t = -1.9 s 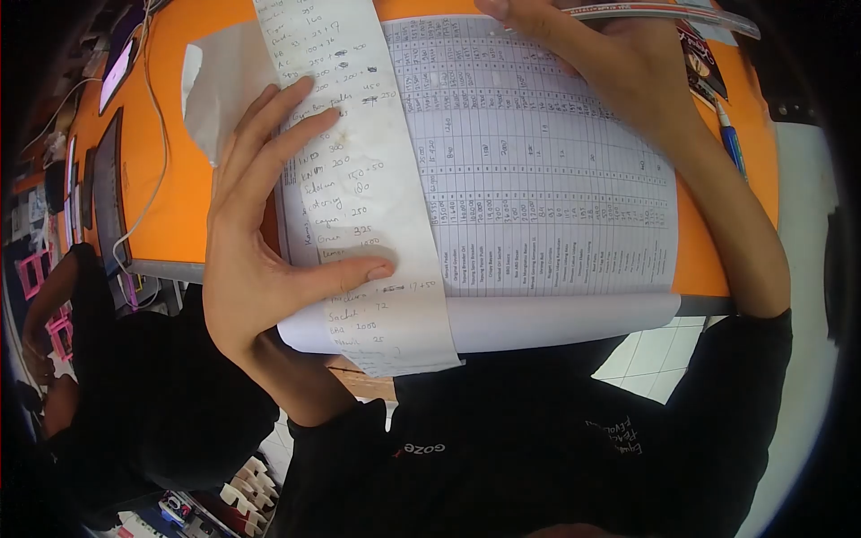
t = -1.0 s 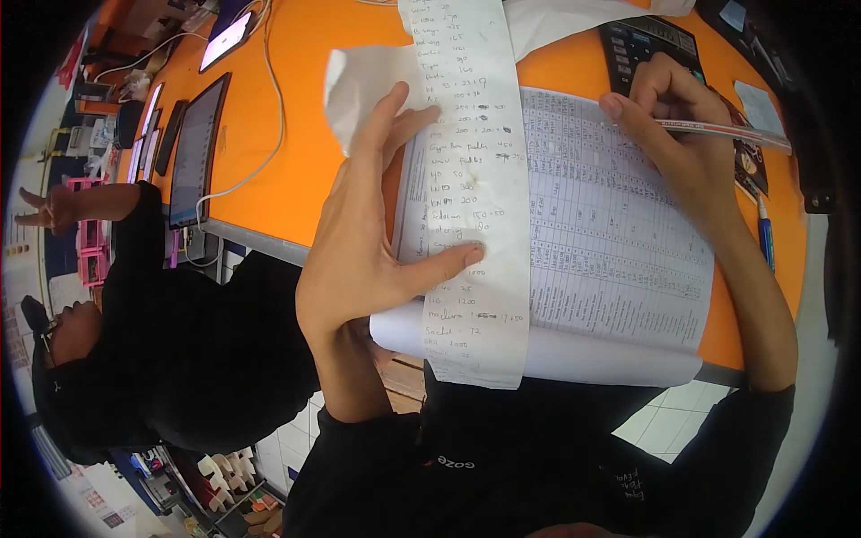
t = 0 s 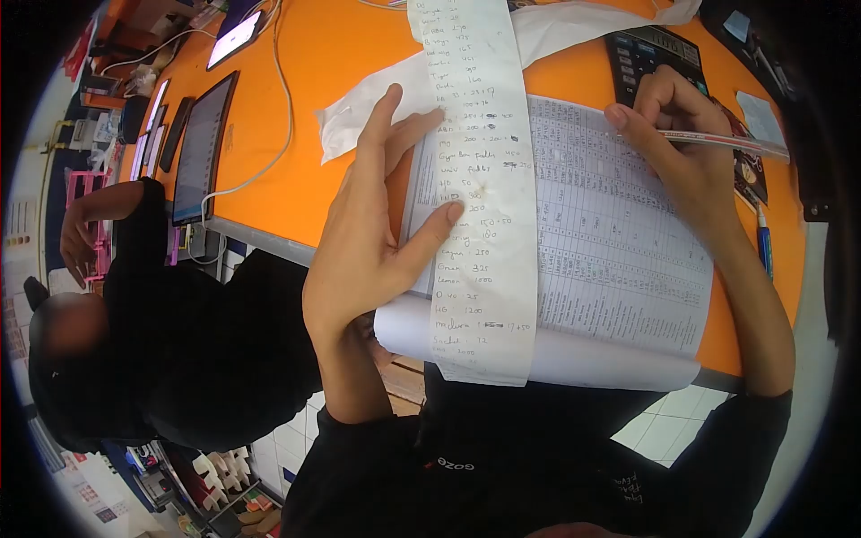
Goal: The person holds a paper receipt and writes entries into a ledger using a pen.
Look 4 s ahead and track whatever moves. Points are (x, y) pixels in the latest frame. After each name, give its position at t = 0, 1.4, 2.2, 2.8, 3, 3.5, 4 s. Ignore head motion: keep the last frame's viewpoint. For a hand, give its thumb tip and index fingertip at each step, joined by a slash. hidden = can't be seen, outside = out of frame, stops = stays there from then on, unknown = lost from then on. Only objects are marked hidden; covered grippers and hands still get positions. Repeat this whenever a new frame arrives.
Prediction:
clear pen with red stripes: (704, 139) (702, 138) (702, 138) (702, 138) (690, 144) (658, 138) (619, 151)
left hand: (455, 210)/(399, 93) (431, 234)/(445, 150) (430, 237)/(447, 169) (426, 239)/(447, 171) (432, 237)/(448, 170) stops
right hand: (608, 119)/(640, 135) (607, 120)/(637, 135) (608, 119)/(640, 134) (607, 121)/(640, 133) (605, 124)/(637, 131) (614, 130)/(620, 124) (608, 163)/(607, 149)

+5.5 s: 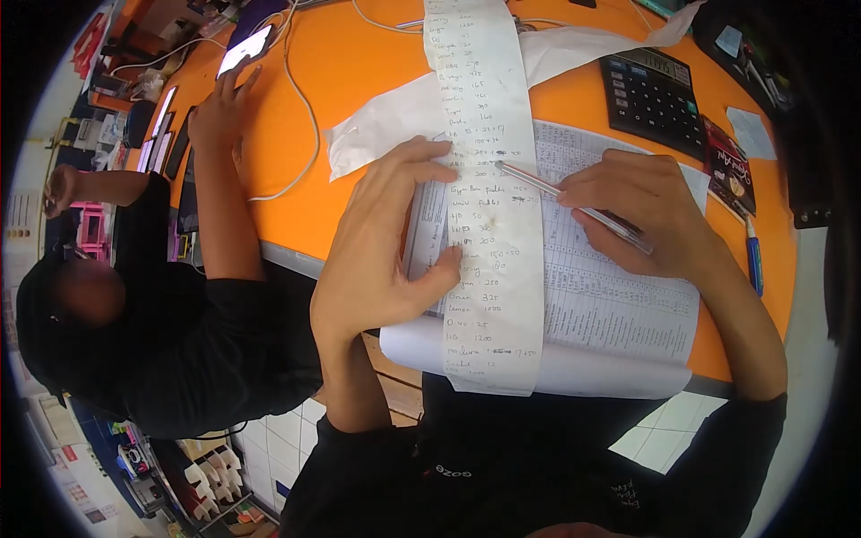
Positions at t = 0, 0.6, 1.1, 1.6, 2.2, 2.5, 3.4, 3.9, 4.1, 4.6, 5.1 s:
clear pen with red stripes: (576, 203) (586, 202) (591, 201) (588, 206) (588, 206) (588, 207) (589, 205) (645, 147) (661, 155) (671, 142) (676, 141)
left hand: (445, 253)/(447, 181) (443, 254)/(446, 185) (438, 255)/(446, 183) (439, 256)/(445, 186) (441, 256)/(446, 182) (430, 262)/(451, 182) (435, 259)/(442, 187) (447, 254)/(447, 187) (447, 254)/(446, 186) (444, 258)/(450, 188) (441, 260)/(449, 191)
right hand: (581, 216)/(571, 206) (594, 217)/(586, 209) (597, 216)/(591, 207) (595, 222)/(587, 211) (597, 224)/(589, 212) (596, 222)/(589, 211) (597, 217)/(588, 207) (621, 146)/(628, 148) (635, 122)/(643, 145) (699, 92)/(643, 152) (635, 128)/(641, 154)

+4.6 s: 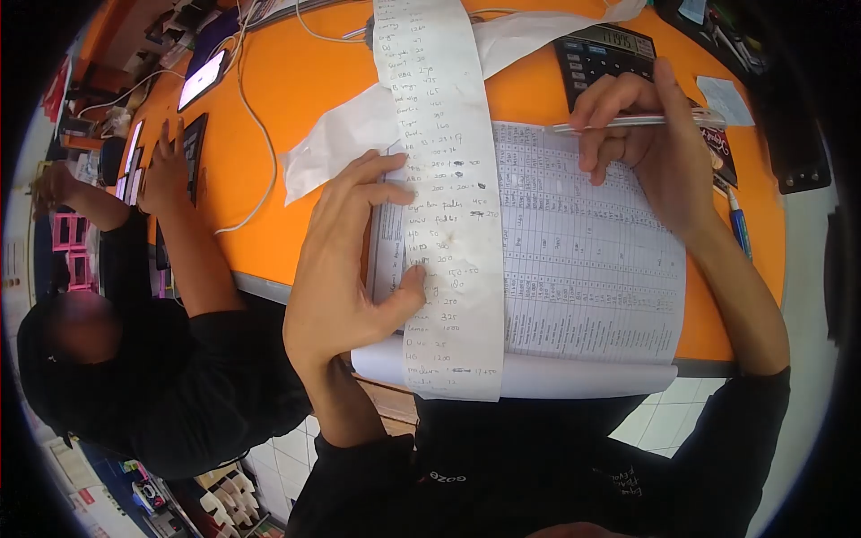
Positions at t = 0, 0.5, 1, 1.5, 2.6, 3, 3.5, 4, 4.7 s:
clear pen with red stripes: (635, 121) (641, 120) (666, 128) (657, 119) (653, 122) (654, 122) (655, 120) (667, 121) (668, 125)
right hand: (662, 63)/(605, 137) (594, 111)/(604, 139) (576, 140)/(616, 145) (562, 142)/(608, 148) (575, 145)/(619, 156) (578, 143)/(620, 154) (577, 137)/(619, 151) (581, 126)/(624, 143) (580, 129)/(620, 146)

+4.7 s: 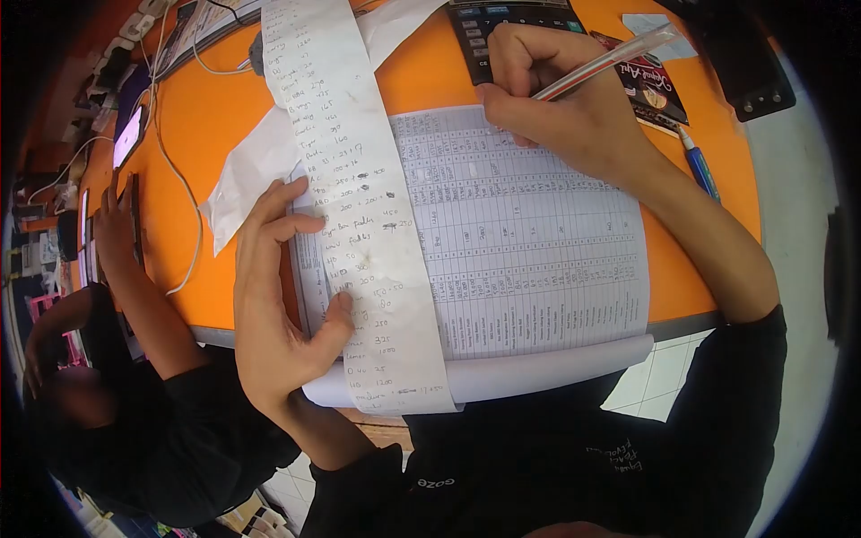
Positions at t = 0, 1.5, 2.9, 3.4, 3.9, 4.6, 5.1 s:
left hand: (331, 301)/(316, 232) (345, 298)/(317, 230) (329, 294)/(314, 222) (323, 292)/(309, 220) (323, 286)/(302, 218) (341, 290)/(311, 222) (343, 290)/(310, 225)

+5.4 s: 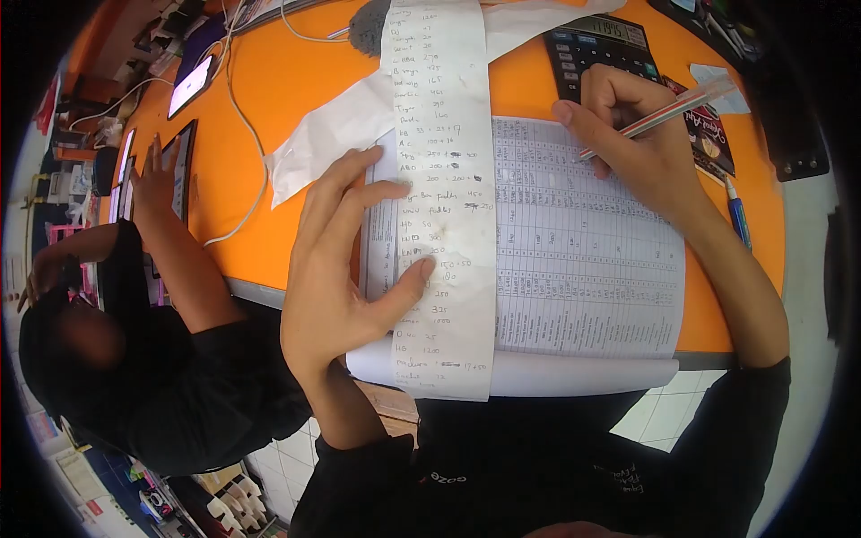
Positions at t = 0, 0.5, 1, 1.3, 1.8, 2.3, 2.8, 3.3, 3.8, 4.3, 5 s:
clear pen with red stripes: (658, 117) (658, 117) (656, 118) (659, 116) (659, 116) (658, 116) (651, 120) (655, 158) (647, 167) (651, 158) (644, 125)
long handwritten paper receipt: (448, 203) (451, 203) (452, 202) (452, 199) (450, 197) (443, 193) stops
left hand: (414, 266)/(398, 197) (417, 263)/(402, 195) (421, 264)/(406, 193) (431, 266)/(411, 195) (428, 264)/(408, 194) (422, 253)/(404, 187) (422, 248)/(403, 181) stops
right hand: (556, 114)/(608, 141) (553, 115)/(607, 136) (555, 116)/(608, 134) (557, 115)/(607, 141) (555, 117)/(604, 139) (555, 117)/(604, 137) (560, 132)/(611, 152) (564, 187)/(622, 191) (560, 195)/(620, 197) (563, 184)/(621, 189) (572, 132)/(620, 143)

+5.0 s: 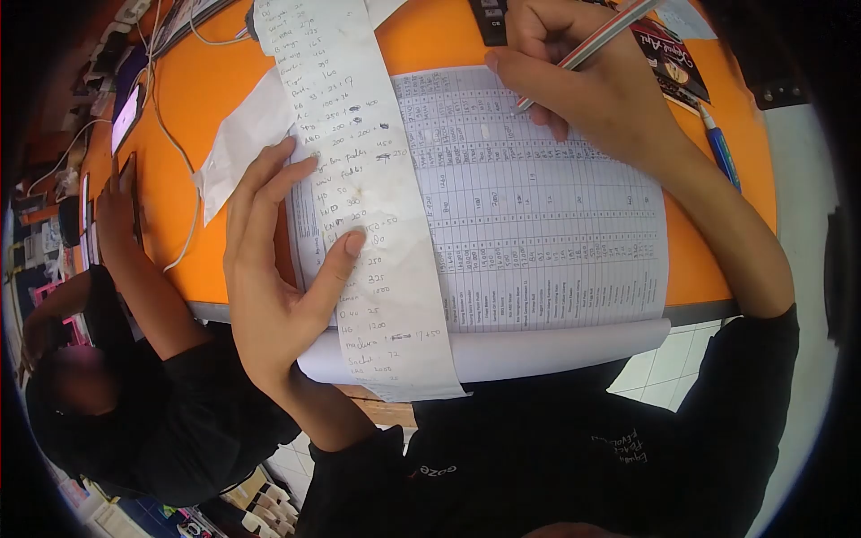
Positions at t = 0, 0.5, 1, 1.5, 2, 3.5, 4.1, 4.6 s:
clear pen with red stripes: (587, 48) (585, 35) (599, 44) (593, 45) (588, 46) (634, 108) (634, 115) (638, 99)
left hand: (354, 235)/(313, 168) (364, 249)/(315, 169) (368, 255)/(315, 169) (369, 255)/(316, 168) (370, 256)/(316, 168) (378, 261)/(311, 148) (380, 262)/(311, 145) (376, 268)/(309, 152)
right hand: (498, 71)/(559, 74) (482, 49)/(534, 63) (495, 80)/(555, 88) unknown

